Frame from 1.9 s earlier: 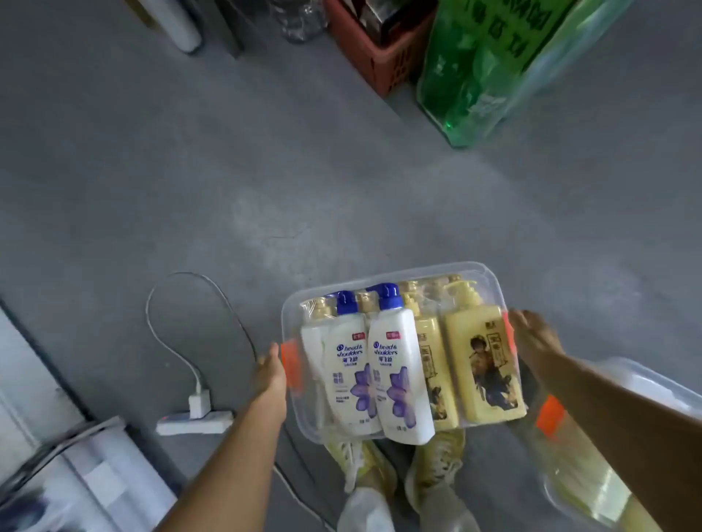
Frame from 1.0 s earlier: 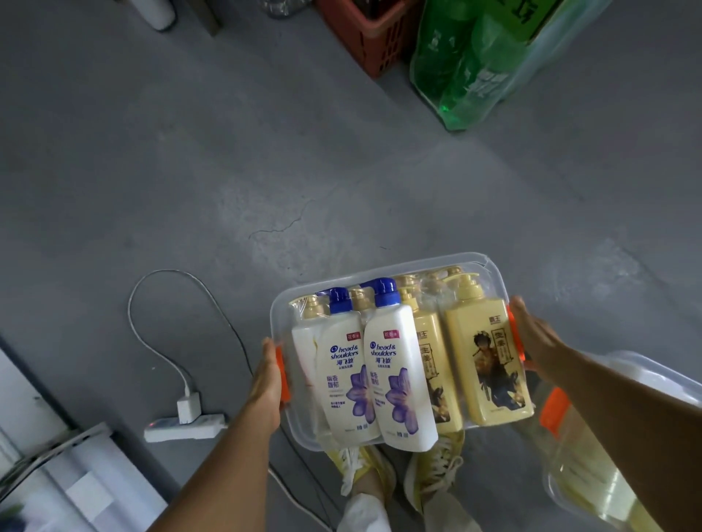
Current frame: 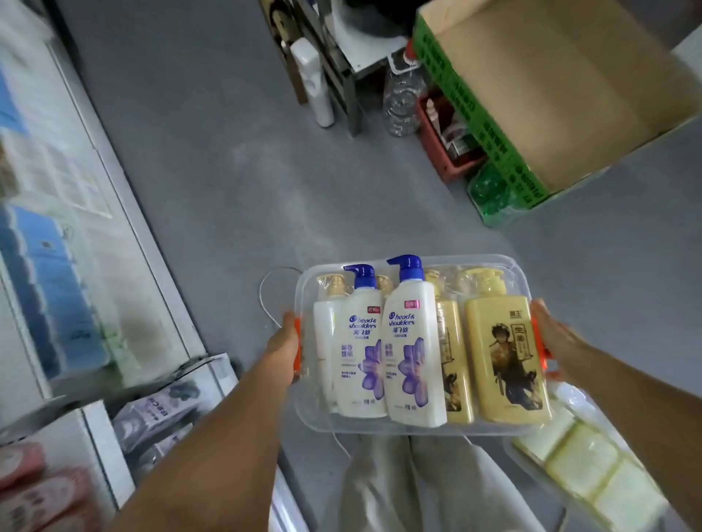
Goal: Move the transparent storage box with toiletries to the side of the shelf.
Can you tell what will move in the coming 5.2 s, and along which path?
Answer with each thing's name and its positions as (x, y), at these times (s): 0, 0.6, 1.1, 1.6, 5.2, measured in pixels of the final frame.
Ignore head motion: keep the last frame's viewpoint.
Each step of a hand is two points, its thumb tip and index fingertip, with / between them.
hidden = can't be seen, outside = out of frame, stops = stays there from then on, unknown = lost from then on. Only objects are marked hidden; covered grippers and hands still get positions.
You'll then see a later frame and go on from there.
clear storage box of pump bottles: (418, 346) (331, 226) (235, 72) outside outside
left hand: (288, 308)/(307, 338) (185, 218)/(216, 243) (102, 89)/(136, 112) outside outside
right hand: (534, 300)/(517, 336) (431, 143)/(427, 192) outside/(322, 36) outside outside

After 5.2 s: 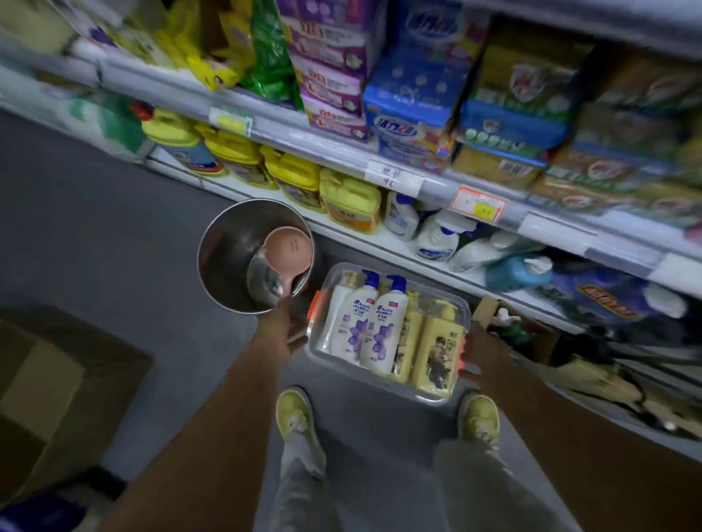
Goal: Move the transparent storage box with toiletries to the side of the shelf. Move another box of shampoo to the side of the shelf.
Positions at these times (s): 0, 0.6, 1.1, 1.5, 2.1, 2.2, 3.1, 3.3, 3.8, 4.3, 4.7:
left hand: (298, 304)/(301, 313) outside unknown
right hand: (467, 325)/(459, 339) outside unknown

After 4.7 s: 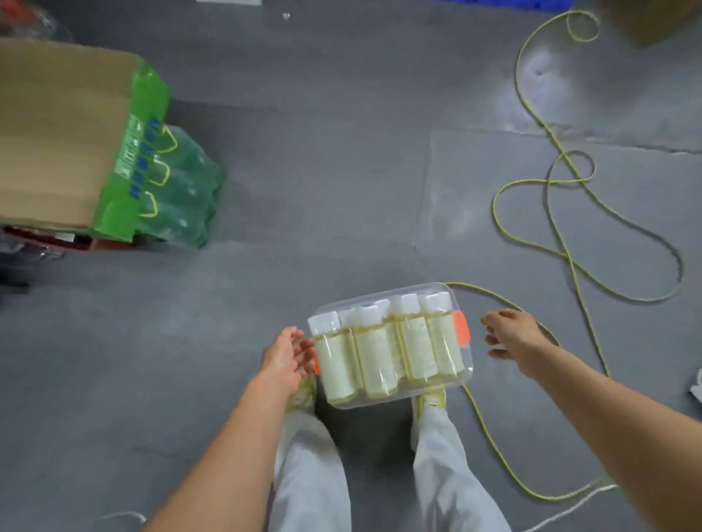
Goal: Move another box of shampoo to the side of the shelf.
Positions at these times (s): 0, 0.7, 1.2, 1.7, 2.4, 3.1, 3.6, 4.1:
clear storage box of pale yellow shampoo bottles: (391, 346) (393, 347) (393, 347) (390, 355) (277, 417) outside outside outside
pale yellow shampoo bottle with white cap: (375, 351) (375, 351) (375, 351) (366, 365) (231, 464) outside outside outside
pale yellow shampoo bottle with white cap: (333, 358) (333, 358) (333, 358) (321, 376) (184, 511) outside outside outside
left hand: (298, 332)/(305, 337) (305, 343)/(317, 358) (306, 335)/(329, 349) (284, 345)/(309, 359) (84, 519)/(169, 494) outside outside outside
right hand: (487, 319)/(481, 324) (463, 305)/(456, 325) (454, 304)/(451, 333) (447, 302)/(451, 334) (297, 307)/(321, 345) outside outside outside

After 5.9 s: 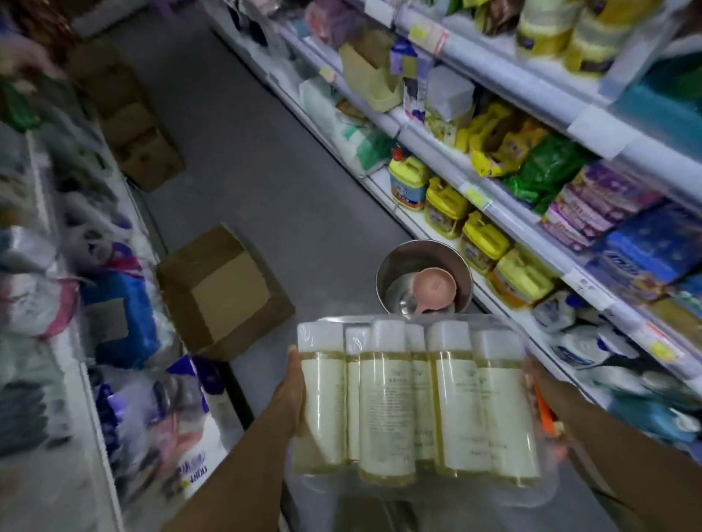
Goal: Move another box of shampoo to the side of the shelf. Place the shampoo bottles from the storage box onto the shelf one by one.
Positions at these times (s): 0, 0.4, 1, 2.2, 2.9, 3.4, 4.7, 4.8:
clear storage box of pale yellow shampoo bottles: (422, 408) (423, 302) (430, 259) (434, 264) (434, 264) (434, 264) hidden hidden
pale yellow shampoo bottle with white cap: (387, 404) (398, 280) (420, 231) (421, 217) (409, 189) (404, 86) outside outside
pale yellow shampoo bottle with white cap: (321, 397) (349, 277) (388, 219) (391, 220) (391, 220) (391, 220) hidden hidden
left hand: (299, 341)/(328, 376) (346, 218)/(366, 252) (396, 176)/(395, 213) (394, 202)/(409, 225) (413, 163)/(425, 189) (414, 17)/(439, 70) outside unknown

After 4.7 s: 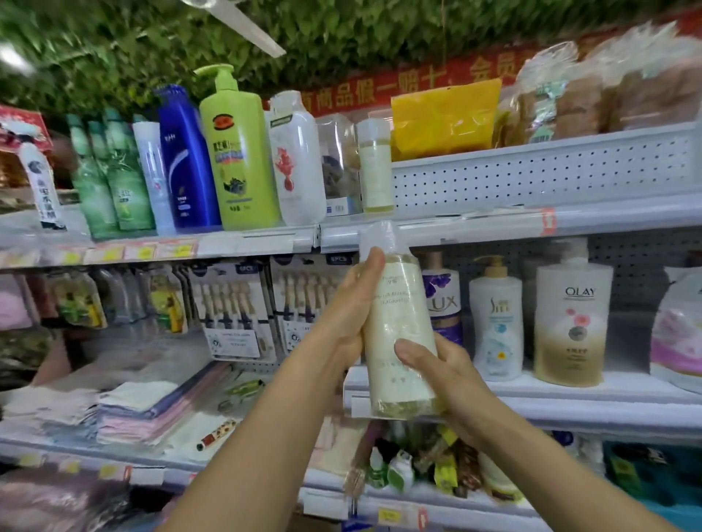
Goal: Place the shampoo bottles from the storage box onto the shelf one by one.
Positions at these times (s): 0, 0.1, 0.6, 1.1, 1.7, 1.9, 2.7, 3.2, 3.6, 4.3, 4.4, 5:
pale yellow shampoo bottle with white cap: (397, 321) (385, 302) (367, 216) (365, 111) (360, 150) (361, 152) (368, 158) (365, 155) (378, 155) stops
left hand: (383, 250)/(391, 267) (373, 231)/(386, 249) (360, 194)/(371, 208) (370, 116)/(363, 115) (368, 157)/(363, 149) (364, 171)/(361, 159) (352, 164)/(370, 161) (361, 145)/(373, 151) (365, 172)/(375, 168) (451, 427)/(464, 425) (459, 472)/(472, 474) outside
right hand: (393, 349)/(389, 337) (380, 330)/(377, 316) (354, 242)/(360, 236) (356, 146)/(366, 139) (355, 182)/(361, 171) (358, 187)/(363, 175) (362, 188)/(371, 177) (387, 182)/(396, 183) (416, 174)/(403, 175) (501, 442)/(499, 447) (511, 489)/(509, 494) outside

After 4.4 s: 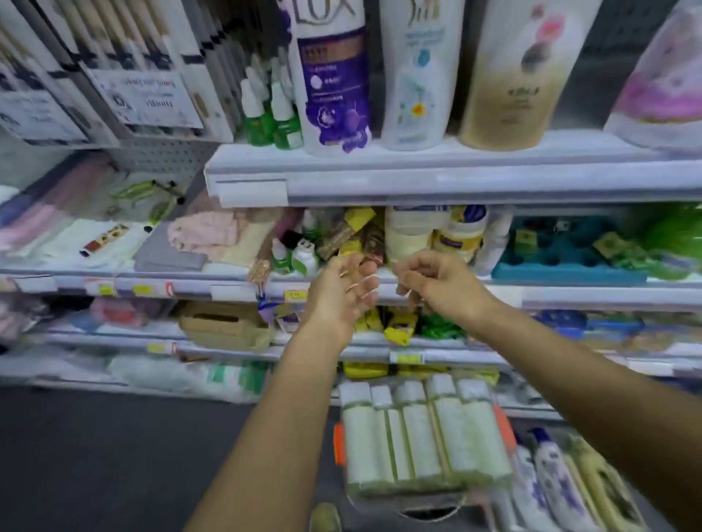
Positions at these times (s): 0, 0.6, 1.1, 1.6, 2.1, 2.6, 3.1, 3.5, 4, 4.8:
pale yellow shampoo bottle with white cap: (361, 439) (361, 439) (363, 437) (372, 435) (353, 406) (304, 326) (251, 203) outside outside outside
left hand: (352, 262)/(366, 262) (345, 415)/(351, 424) (330, 424)/(357, 440) (339, 421)/(366, 437) (340, 396)/(355, 403) (280, 314)/(305, 315) (206, 180)/(238, 185) outside unknown
right hand: (404, 273)/(399, 277) (393, 434)/(392, 436) (362, 461)/(379, 440) (356, 461)/(384, 438) (339, 431)/(352, 408) (319, 313)/(302, 330) (244, 222)/(252, 213) outside unknown

